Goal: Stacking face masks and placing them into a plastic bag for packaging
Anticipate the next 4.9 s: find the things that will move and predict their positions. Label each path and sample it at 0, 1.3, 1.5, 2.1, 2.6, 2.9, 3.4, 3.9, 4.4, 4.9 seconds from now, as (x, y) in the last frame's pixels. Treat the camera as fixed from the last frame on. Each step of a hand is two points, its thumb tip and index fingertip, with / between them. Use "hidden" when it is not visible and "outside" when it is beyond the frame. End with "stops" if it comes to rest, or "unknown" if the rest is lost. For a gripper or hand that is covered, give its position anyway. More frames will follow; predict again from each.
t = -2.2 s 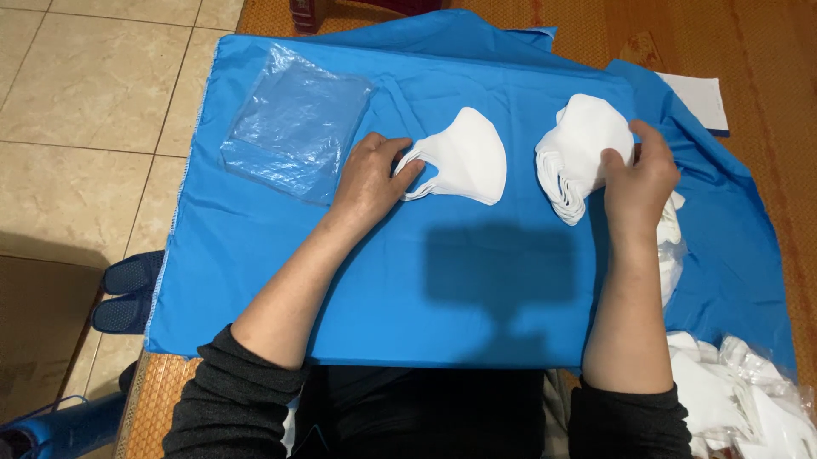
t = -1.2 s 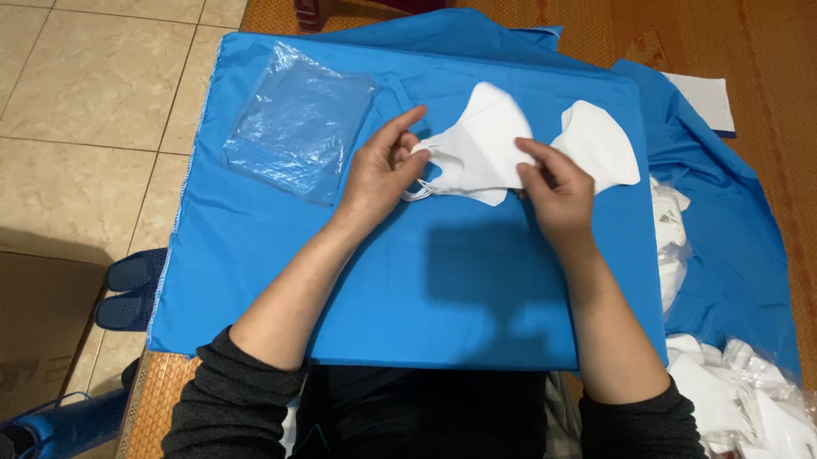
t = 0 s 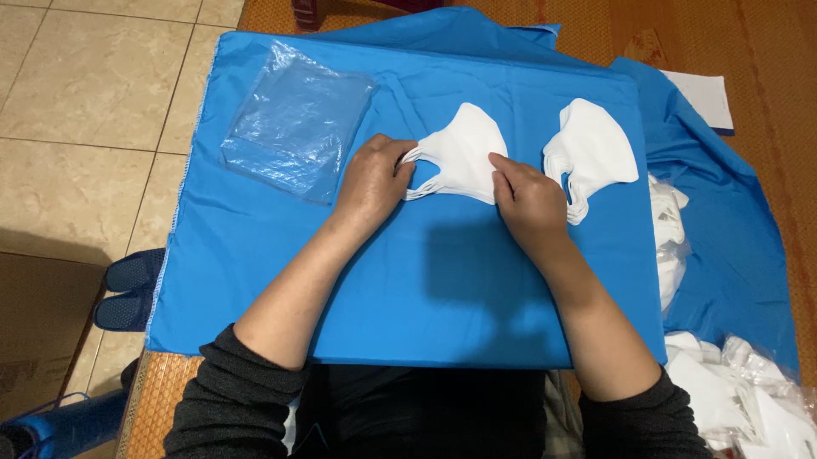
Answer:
white face mask: (592, 145) (588, 142) (590, 139) (557, 129) (474, 138) (485, 133) (471, 144) (466, 154) stops
left hand: (408, 164)/(415, 144) (418, 158)/(417, 140) (418, 159)/(417, 140) (437, 154)/(425, 114) (430, 156)/(422, 102) (437, 172)/(425, 120) (415, 158)/(418, 127) (409, 169)/(414, 143) (418, 163)/(416, 141) (418, 161)/(417, 140)
right hand: (499, 172)/(492, 157) (595, 159)/(636, 130) (603, 157)/(642, 125) (603, 128)/(606, 128) (515, 138)/(524, 116) (536, 138)/(542, 118) (515, 149)/(504, 133) (505, 161)/(495, 151) (609, 142)/(633, 114) (600, 151)/(627, 130)

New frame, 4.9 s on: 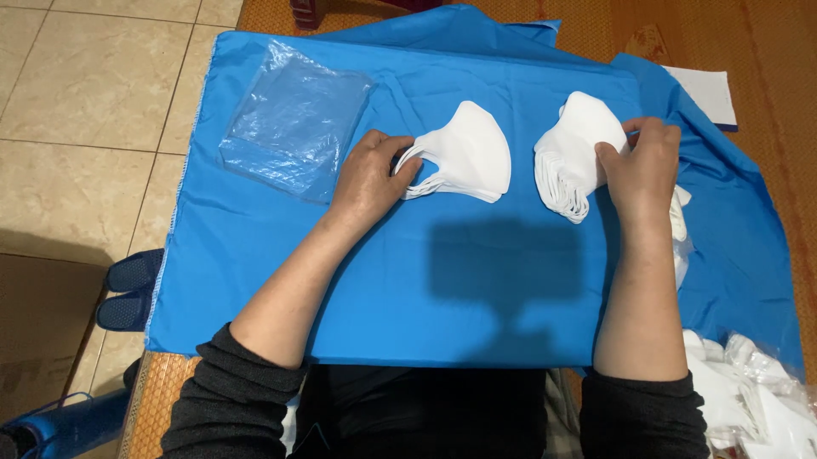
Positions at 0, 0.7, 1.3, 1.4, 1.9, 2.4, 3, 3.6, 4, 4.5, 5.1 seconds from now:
white face mask: (583, 139) (578, 138) (579, 137) (578, 135) (542, 137) (480, 140) (460, 151) stops
left hand: (416, 160)/(415, 139) (417, 160)/(415, 138) (418, 161)/(413, 138) (420, 164)/(415, 137) (436, 168)/(430, 109) (422, 156)/(423, 111) (409, 164)/(414, 133) (417, 163)/(413, 133) stops
right hand: (600, 148)/(627, 127) (605, 149)/(617, 113) (623, 145)/(624, 129) (625, 138)/(626, 131) (588, 137)/(604, 125) (530, 150)/(540, 117) (500, 154)/(493, 143) (613, 133)/(618, 112) (599, 148)/(615, 128) (596, 150)/(616, 133) (599, 151)/(600, 143)

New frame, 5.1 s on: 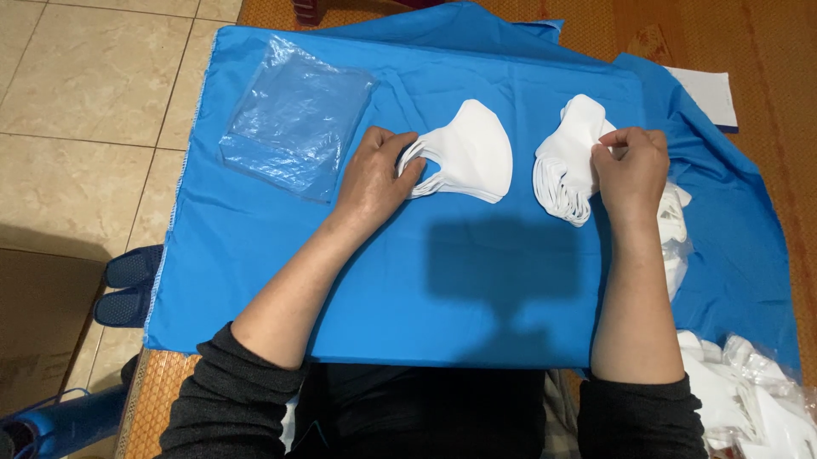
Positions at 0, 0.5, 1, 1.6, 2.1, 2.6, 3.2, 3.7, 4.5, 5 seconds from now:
white face mask: (576, 142) (562, 138) (507, 152) (477, 145) (469, 149) (475, 150) stops
white face mask: hidden hidden (586, 143) (586, 143) (586, 143) (586, 143) (586, 143) (576, 140) (571, 142) (555, 159)
left hand: (419, 161)/(416, 133) (438, 160)/(430, 121) (465, 194)/(469, 136) (415, 151)/(423, 129) (414, 166)/(418, 137) (417, 165)/(417, 140) (419, 163)/(417, 139) (419, 162)/(417, 135) (424, 167)/(422, 137) (431, 152)/(415, 115)
right hand: (602, 151)/(603, 143) (588, 141)/(603, 134) (542, 152)/(560, 152) (508, 157)/(509, 127) (502, 160)/(499, 130) (574, 135)/(576, 115) (596, 145)/(621, 122) (595, 148)/(622, 115) (619, 131)/(621, 128) (593, 131)/(599, 127)

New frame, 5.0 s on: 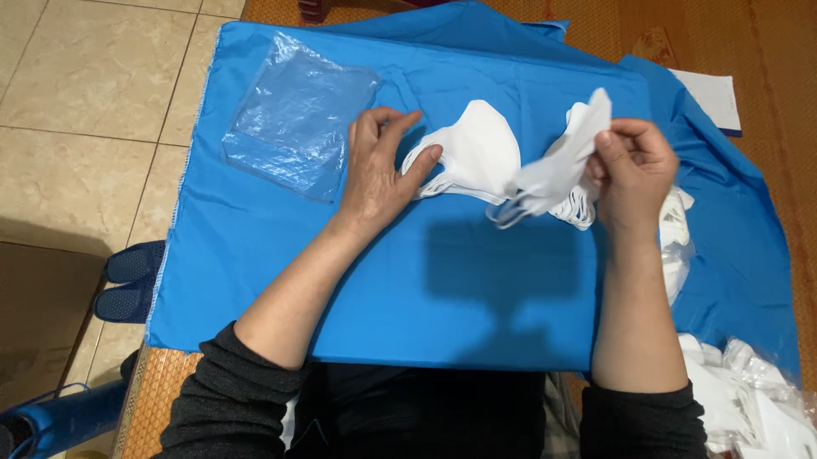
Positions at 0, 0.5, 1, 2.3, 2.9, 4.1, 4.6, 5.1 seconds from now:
white face mask: (563, 159) (500, 143) (480, 148) (479, 147) (479, 147) (479, 147) hidden hidden
white face mask: hidden (600, 146) (600, 146) (600, 146) (584, 145) (545, 139) (499, 141) (481, 148)
left hand: (436, 150)/(420, 113) (441, 156)/(440, 107) (418, 164)/(431, 132) (429, 160)/(418, 123) (428, 159)/(415, 122) (476, 214)/(470, 126) (436, 155)/(437, 109) (419, 161)/(424, 130)
right hand: (599, 132)/(605, 128) (540, 148)/(553, 113) (520, 146)/(513, 129) (598, 152)/(627, 117) (596, 152)/(620, 130) (572, 146)/(586, 135) (539, 144)/(552, 114) (517, 151)/(514, 135)

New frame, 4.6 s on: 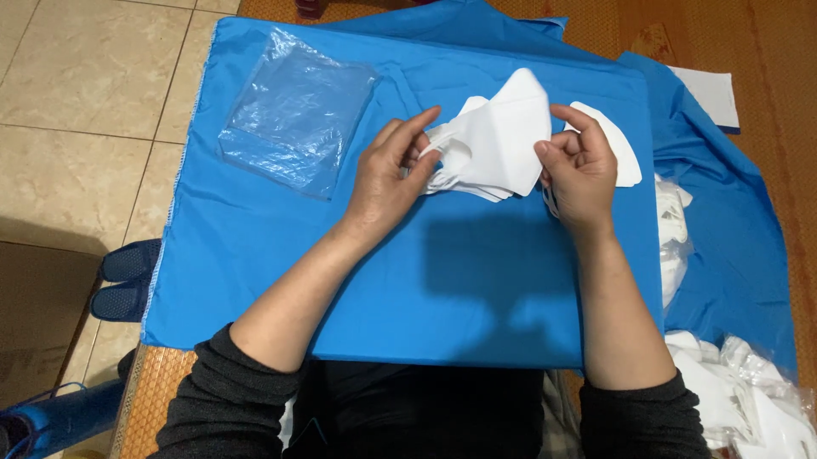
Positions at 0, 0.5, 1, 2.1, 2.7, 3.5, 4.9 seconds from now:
white face mask: (499, 139) (481, 146) (475, 148) (481, 148) (481, 148) (481, 148) hidden
white face mask: (609, 143) (609, 143) (609, 143) (609, 143) (580, 142) (566, 161) (487, 145)
left hand: (436, 153)/(437, 107) (418, 159)/(424, 128) (416, 166)/(420, 134) (424, 162)/(420, 133) (424, 163)/(421, 134) (450, 171)/(437, 125) (426, 154)/(436, 124)
right hand: (538, 142)/(552, 112) (516, 149)/(514, 133) (511, 150)/(506, 136) (596, 145)/(625, 118) (600, 147)/(624, 119) (605, 133)/(599, 129) (529, 149)/(548, 114)

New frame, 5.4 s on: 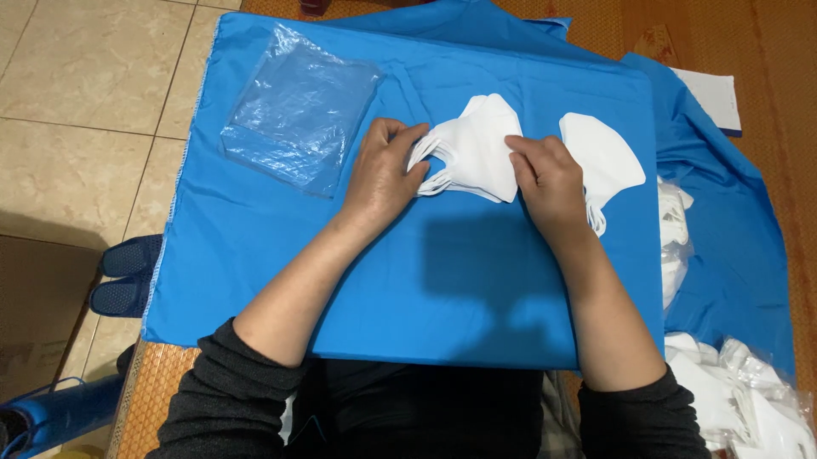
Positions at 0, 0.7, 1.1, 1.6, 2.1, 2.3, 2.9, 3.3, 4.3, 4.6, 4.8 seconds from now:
white face mask: (603, 156) (603, 156) (583, 151) (582, 153) (558, 174) (520, 165) (497, 137) (483, 145) stops
left hand: (423, 167)/(424, 128) (429, 153)/(416, 114) (428, 151)/(416, 114) (427, 149)/(416, 113) (455, 179)/(460, 126) (481, 215)/(481, 134) (423, 145)/(429, 109) (420, 148)/(426, 116) (429, 154)/(418, 120) stops
right hand: (515, 152)/(508, 138) (600, 147)/(629, 110) (601, 149)/(633, 109) (623, 150)/(622, 135) (594, 151)/(585, 137) (558, 145)/(555, 137) (546, 138)/(553, 115) (526, 140)/(516, 123) (615, 153)/(628, 110) (611, 157)/(626, 110) (616, 160)/(609, 120)

